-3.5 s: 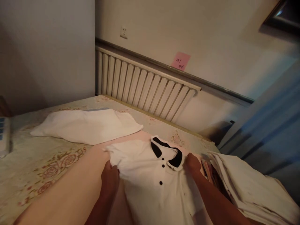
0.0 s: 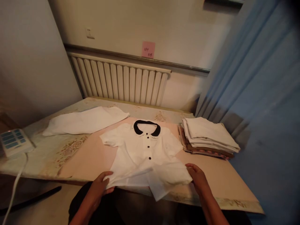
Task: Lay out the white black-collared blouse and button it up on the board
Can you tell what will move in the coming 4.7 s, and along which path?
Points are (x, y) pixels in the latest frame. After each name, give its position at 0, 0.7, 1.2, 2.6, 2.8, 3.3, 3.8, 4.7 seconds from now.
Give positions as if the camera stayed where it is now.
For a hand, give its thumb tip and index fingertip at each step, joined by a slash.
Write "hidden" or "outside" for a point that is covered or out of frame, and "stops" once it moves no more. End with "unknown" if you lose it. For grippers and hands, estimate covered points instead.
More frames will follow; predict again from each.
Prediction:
left hand: (113, 179)/(113, 173) (134, 177)/(134, 169) (134, 177)/(135, 178) (129, 180)/(132, 178) (111, 174)/(112, 173) (111, 179)/(112, 175) (106, 178)/(108, 173) (117, 144)/(118, 142)
right hand: (188, 167)/(185, 166) (159, 196)/(153, 188) (160, 194)/(153, 186) (161, 191)/(157, 191) (184, 179)/(180, 178) (180, 182)/(179, 179) (187, 175)/(187, 182) (156, 142)/(155, 145)

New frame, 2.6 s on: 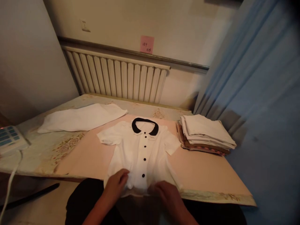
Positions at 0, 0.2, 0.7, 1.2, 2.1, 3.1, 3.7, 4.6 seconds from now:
white blouse with black collar: (142, 156) (143, 158) (143, 158) (144, 157) (140, 153) (140, 151) (141, 148) (141, 146)
left hand: (126, 177)/(129, 174) (108, 171)/(109, 170) (108, 176)/(109, 172) (102, 175)/(105, 170) (114, 141)/(116, 140) (114, 140)/(117, 139) (115, 140)/(117, 139) (117, 140)/(119, 140)
right hand: (158, 187)/(154, 187) (180, 175)/(177, 174) (177, 177)/(175, 175) (184, 171)/(183, 178) (154, 139)/(153, 142) (145, 131)/(144, 132) (149, 123)/(148, 124) (149, 119)/(148, 117)

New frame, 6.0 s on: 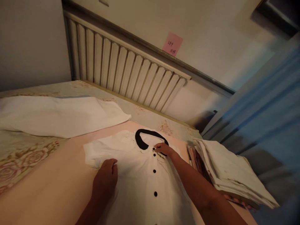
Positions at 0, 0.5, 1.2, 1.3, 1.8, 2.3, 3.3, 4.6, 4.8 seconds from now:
right hand: (155, 151)/(157, 151) (155, 147)/(159, 149) (154, 148)/(156, 149) (154, 149)/(156, 150) (155, 149)/(156, 149) (155, 149)/(156, 149) (155, 147)/(156, 148) (162, 155)/(161, 154) (161, 155)/(160, 154)

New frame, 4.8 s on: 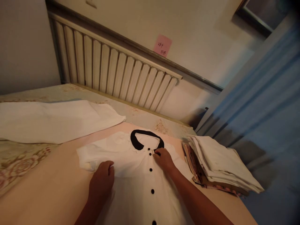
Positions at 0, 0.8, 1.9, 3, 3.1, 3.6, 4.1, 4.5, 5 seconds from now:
white blouse with black collar: (146, 178) (146, 180) (143, 193) stops
right hand: (156, 154)/(155, 153) (150, 148)/(150, 151) (155, 170)/(151, 170) stops

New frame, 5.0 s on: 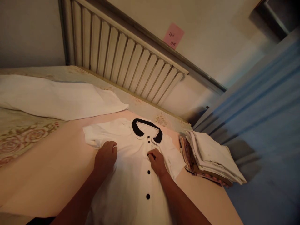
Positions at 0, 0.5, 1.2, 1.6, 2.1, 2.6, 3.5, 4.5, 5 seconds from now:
white blouse with black collar: (141, 171) (140, 172) (140, 170) (140, 170) (136, 164) (133, 167) (141, 172) (142, 176) (136, 170)
left hand: (114, 147)/(116, 147) (114, 147)/(116, 147) (111, 150)/(115, 144) (111, 151)/(115, 144) (116, 153)/(122, 149) (106, 150)/(110, 147) (93, 176)/(93, 174) (126, 182)/(126, 168) (135, 182)/(137, 171)
right hand: (151, 155)/(148, 155) (149, 156)/(148, 156) (151, 149)/(149, 151) (129, 133)/(126, 131) (121, 118)/(122, 118) (128, 123)/(127, 120) (183, 196)/(180, 194) (187, 179)/(184, 184) (175, 159)/(178, 159)

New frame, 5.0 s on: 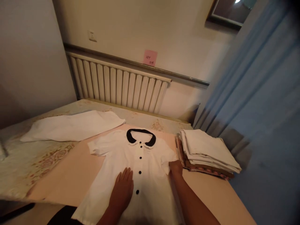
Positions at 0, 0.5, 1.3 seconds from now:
right hand: (170, 159)/(173, 158) (176, 147)/(177, 142) (144, 173)/(139, 170)

